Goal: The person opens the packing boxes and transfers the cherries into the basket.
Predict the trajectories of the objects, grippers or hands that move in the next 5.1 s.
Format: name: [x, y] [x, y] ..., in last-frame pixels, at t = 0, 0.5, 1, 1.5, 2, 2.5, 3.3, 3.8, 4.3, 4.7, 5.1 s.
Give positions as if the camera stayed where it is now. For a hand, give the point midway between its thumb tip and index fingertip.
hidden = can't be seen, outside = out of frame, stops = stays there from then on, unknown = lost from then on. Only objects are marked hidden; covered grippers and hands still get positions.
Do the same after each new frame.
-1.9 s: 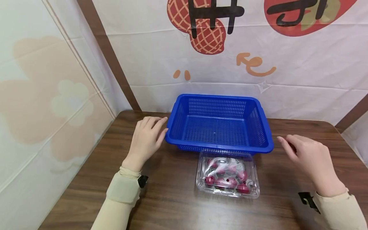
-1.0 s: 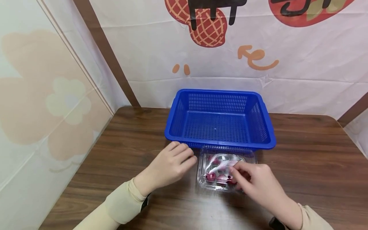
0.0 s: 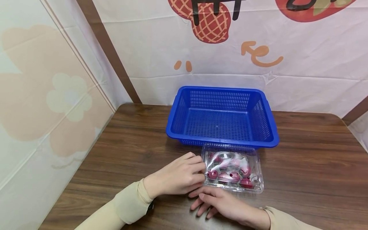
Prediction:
left hand: [194, 180] [194, 182] [195, 183] [194, 182] [195, 181] [195, 181] [195, 179] [195, 179] [196, 179] [197, 180] [219, 188]
right hand: [187, 196] [190, 190] [195, 188] [194, 186] [194, 186] [195, 185] [195, 186] [194, 186] [194, 187] [196, 196] [212, 203]

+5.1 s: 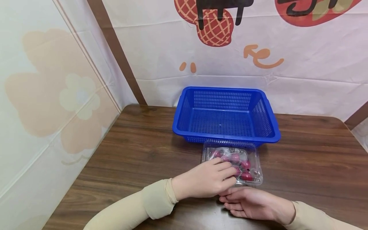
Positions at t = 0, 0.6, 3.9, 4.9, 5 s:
left hand: [223, 181] [245, 182] [260, 180] [236, 174] [235, 174]
right hand: [217, 195] [238, 193] [256, 186] [251, 181] [251, 181]

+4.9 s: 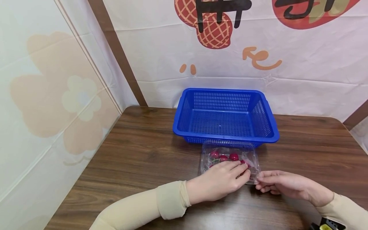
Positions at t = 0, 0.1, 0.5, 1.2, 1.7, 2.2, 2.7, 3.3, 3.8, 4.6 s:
clear plastic clamshell box: [229, 163] [229, 163] [230, 165] [234, 173] [235, 175] [235, 174] [234, 175] [229, 174] [224, 174] [221, 177]
red cherry: [233, 157] [234, 157] [234, 158] [234, 164] [234, 169] [234, 169] [235, 171] [232, 171] stops
left hand: [236, 174] [234, 173] [233, 169] [234, 158] [229, 150] [223, 146] [214, 145] [197, 143] [186, 143] [171, 155]
right hand: [251, 181] [251, 180] [252, 181] [258, 185] [261, 184] [262, 179] [263, 173] [258, 168] [256, 166] [252, 161]

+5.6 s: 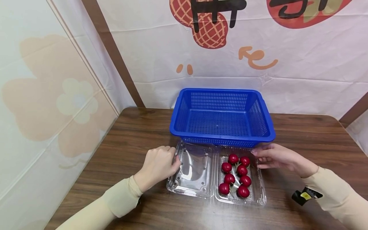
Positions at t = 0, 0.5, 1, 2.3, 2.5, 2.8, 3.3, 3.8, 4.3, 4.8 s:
left hand: [165, 158] [165, 157] [166, 158] [170, 157] [171, 157] [174, 153] [195, 154] [202, 159] unknown
right hand: [246, 154] [246, 152] [244, 149] [244, 149] [244, 148] [247, 147] [250, 149] [247, 150] [234, 152] [221, 157]

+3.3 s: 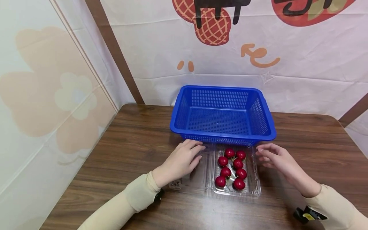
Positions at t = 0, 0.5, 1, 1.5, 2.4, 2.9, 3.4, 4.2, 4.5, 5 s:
red cherry: [223, 162] [223, 162] [223, 162] [223, 162] [222, 161] [222, 162] [222, 161] [227, 151] [229, 147] [231, 147]
left hand: [195, 152] [203, 157] unknown
right hand: [251, 148] [247, 149] [235, 150] [222, 156] [213, 161] [211, 164] [211, 163] [216, 154] [218, 149] [219, 148]

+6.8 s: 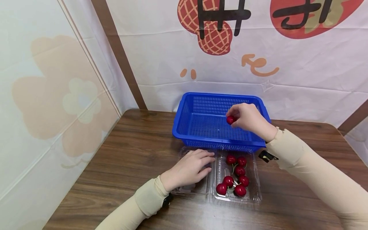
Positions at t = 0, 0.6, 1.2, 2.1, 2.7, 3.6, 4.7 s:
red cherry: [231, 119] [225, 113] [218, 109] [207, 107] [202, 114] [201, 123] [195, 125]
right hand: [222, 121] [216, 115] [209, 111] [199, 108] [194, 115] [193, 124] [188, 125]

